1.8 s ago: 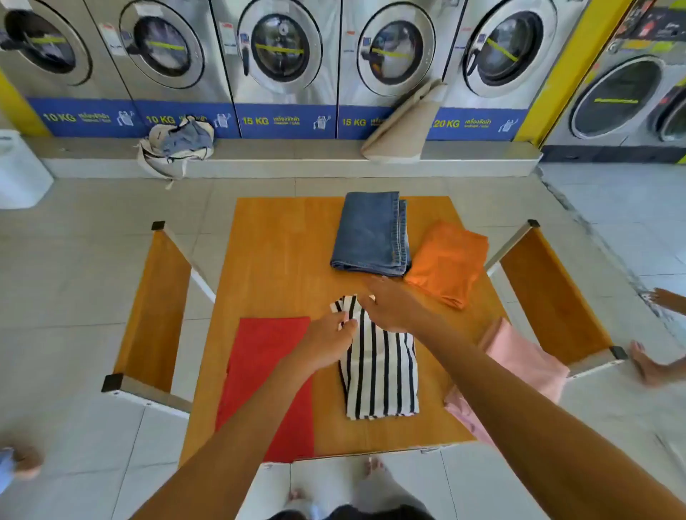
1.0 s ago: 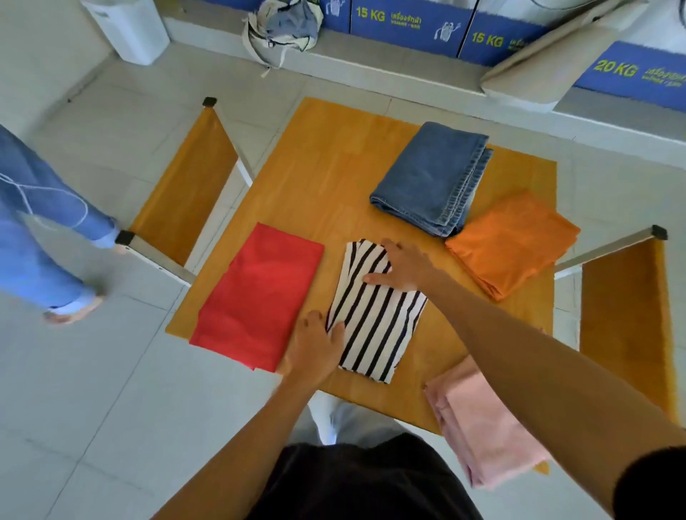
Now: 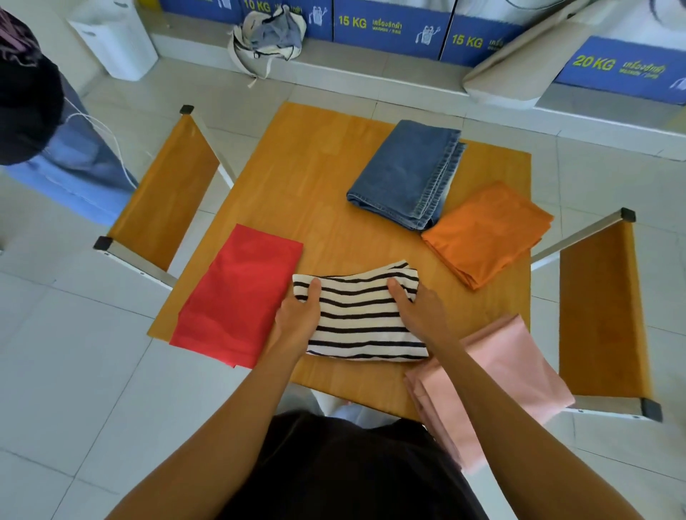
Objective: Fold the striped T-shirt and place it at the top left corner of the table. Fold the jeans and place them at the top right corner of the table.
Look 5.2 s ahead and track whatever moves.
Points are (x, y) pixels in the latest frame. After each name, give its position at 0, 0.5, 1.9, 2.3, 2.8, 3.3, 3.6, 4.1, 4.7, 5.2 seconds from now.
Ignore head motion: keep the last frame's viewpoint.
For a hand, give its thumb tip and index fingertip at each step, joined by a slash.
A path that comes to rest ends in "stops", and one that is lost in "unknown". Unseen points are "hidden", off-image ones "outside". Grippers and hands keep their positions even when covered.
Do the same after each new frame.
black and white striped T-shirt: (359, 314) (354, 294) (320, 125) stops
folded blue jeans: (408, 175) (408, 175) (408, 175) (408, 175) (408, 175) (408, 175) (408, 175) (408, 168) (439, 157) (434, 148)
left hand: (317, 278)/(307, 289) (307, 254)/(307, 266) (283, 100)/(280, 103) (310, 111)/(313, 107) (312, 116)/(314, 109) (298, 141)/(298, 129) (325, 169)/(325, 163) (378, 185)/(363, 182) (397, 133)/(389, 115) (391, 151)/(395, 132)
right hand: (392, 277)/(398, 282) (402, 258)/(404, 269) (361, 112)/(374, 114) (331, 113)/(338, 104) (331, 115)/(339, 107) (328, 141)/(339, 131) (359, 165)/(372, 157) (388, 205)/(407, 177) (408, 170)/(435, 154) (402, 156)/(427, 145)

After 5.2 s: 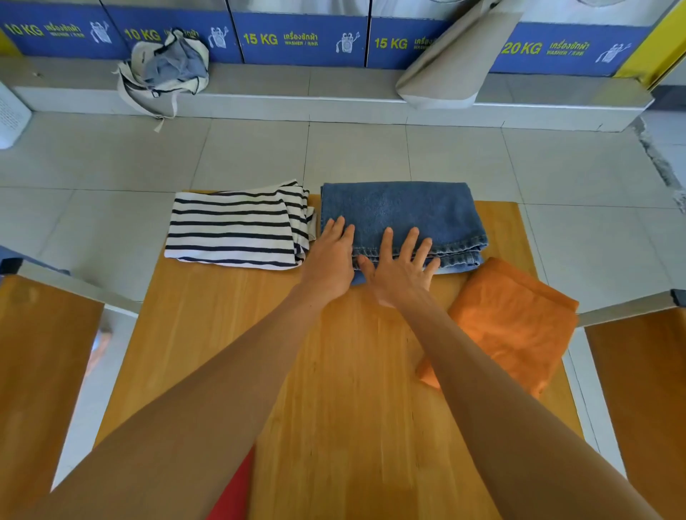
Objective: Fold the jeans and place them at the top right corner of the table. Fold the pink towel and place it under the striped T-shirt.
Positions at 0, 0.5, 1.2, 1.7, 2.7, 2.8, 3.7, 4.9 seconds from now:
folded blue jeans: (401, 225) (388, 226) (385, 232) stops
pink towel: outside outside outside outside outside (252, 511) (203, 317) (217, 321)
orange towel: (506, 327) (506, 327) (506, 327) (506, 327) (506, 327) (506, 327) (506, 327) (474, 353)
left hand: (347, 249)/(347, 219) (338, 271)/(332, 237) outside/(470, 517) outside (244, 429)/(257, 432) (205, 391)/(222, 402) (171, 273)/(161, 283) (421, 388)/(397, 386)
right hand: (364, 255)/(392, 228) (375, 273)/(379, 243) (530, 455)/(549, 421) outside (405, 431)/(403, 458) (375, 390)/(367, 418) (284, 286)/(290, 295) (428, 449)/(434, 417)

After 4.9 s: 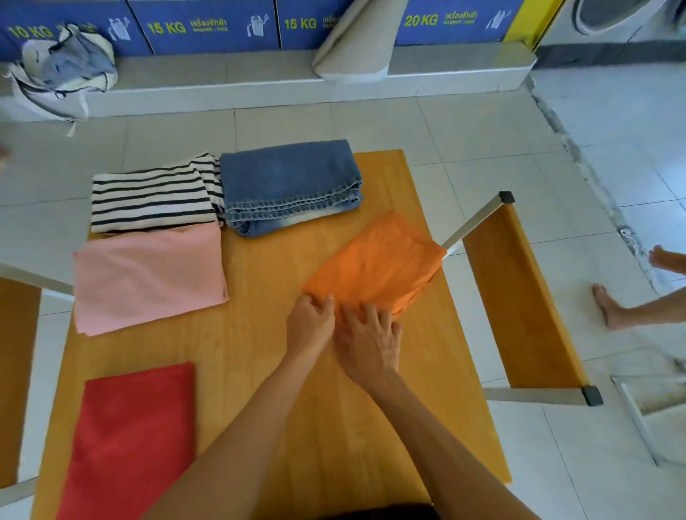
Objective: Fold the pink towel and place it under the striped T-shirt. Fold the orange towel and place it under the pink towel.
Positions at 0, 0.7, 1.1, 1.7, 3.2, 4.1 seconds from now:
orange towel: (377, 270) (315, 342) (282, 351) (281, 347) (280, 349) (159, 360)
red towel: (131, 445) (131, 445) (131, 445) (121, 488) (133, 511) (133, 511)
left hand: (328, 294)/(314, 302) (261, 352)/(249, 353) (200, 374)/(187, 353) (141, 439)/(108, 414) (193, 362)/(197, 370) (68, 377)/(73, 376)
right hand: (339, 337)/(345, 317) (344, 324)/(378, 316) (310, 342)/(338, 355) (305, 369)/(322, 342) (322, 342)/(346, 340) (202, 350)/(227, 344)

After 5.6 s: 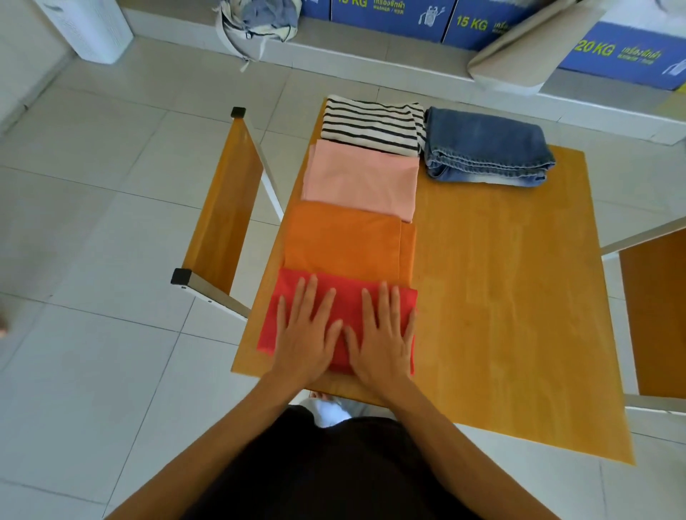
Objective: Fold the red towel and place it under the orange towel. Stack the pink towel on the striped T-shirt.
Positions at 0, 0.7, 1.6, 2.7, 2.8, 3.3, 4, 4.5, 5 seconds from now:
pink towel: (361, 180) (361, 180) (361, 180) (363, 180) (365, 180) (380, 113) (378, 102) (378, 115) (378, 118)
red towel: (341, 319) (334, 325) (332, 332) stops
left hand: (331, 321)/(323, 292) (328, 334)/(315, 300) (340, 219)/(332, 204) (328, 144)/(309, 173) (326, 144)/(312, 167) (329, 76)/(322, 97) (338, 59)/(329, 82) (348, 69)/(351, 69) (366, 103)/(367, 93)
right hand: (350, 326)/(369, 296) (338, 345)/(360, 312) (412, 236)/(417, 230) (406, 179)/(402, 189) (407, 182)/(407, 184) (433, 97)/(427, 125) (427, 95)/(421, 119) (429, 64)/(431, 60) (392, 112)/(406, 101)

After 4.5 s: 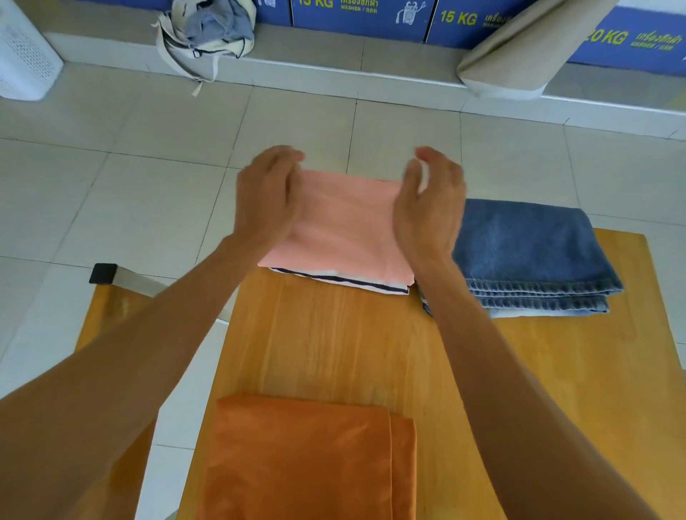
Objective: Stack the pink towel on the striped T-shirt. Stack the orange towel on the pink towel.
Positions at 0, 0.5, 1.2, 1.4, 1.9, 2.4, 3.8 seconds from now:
pink towel: (343, 226) (344, 229) (325, 276) stops
orange towel: (311, 465) (311, 465) (312, 476) (311, 475) (320, 448) (343, 216) (343, 215)
left hand: (289, 167)/(296, 159) (324, 207)/(326, 185) (234, 435)/(209, 414) (251, 444)/(222, 430) (248, 385)/(247, 380) (240, 138)/(240, 143) (320, 263)/(321, 224)
right hand: (417, 164)/(419, 151) (365, 221)/(385, 193) (392, 449)/(427, 433) (371, 457)/(408, 462) (395, 414)/(408, 429) (434, 177)/(448, 186) (368, 272)/(371, 245)

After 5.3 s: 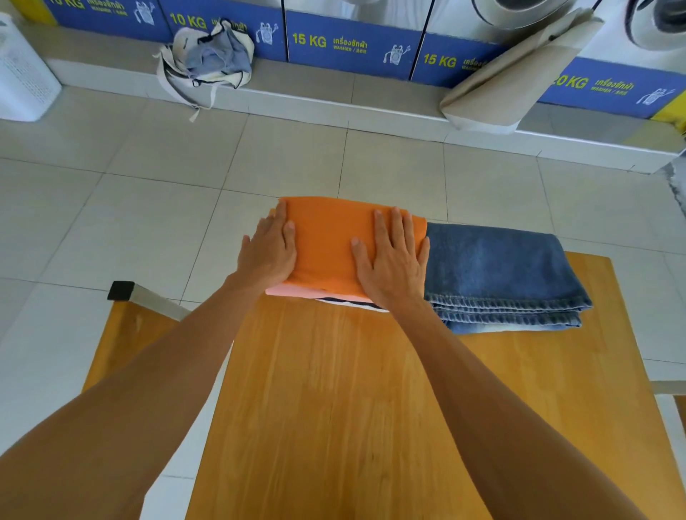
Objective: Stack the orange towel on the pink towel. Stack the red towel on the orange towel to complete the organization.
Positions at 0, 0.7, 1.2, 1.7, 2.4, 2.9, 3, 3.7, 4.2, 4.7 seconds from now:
orange towel: (338, 247) (342, 246) (348, 285) stops
red towel: outside outside outside outside outside outside outside (342, 224) (350, 235) (343, 239)
left hand: (293, 224)/(280, 203) (309, 224)/(305, 203) (273, 371)/(268, 339) outside outside outside outside (267, 180)/(268, 187) (275, 206)/(271, 214) (323, 202)/(326, 187)
right hand: (358, 238)/(380, 212) (370, 231)/(391, 209) (394, 387)/(409, 366) outside outside outside outside (417, 203)/(416, 212) (407, 226)/(411, 229) (368, 197)/(371, 177)

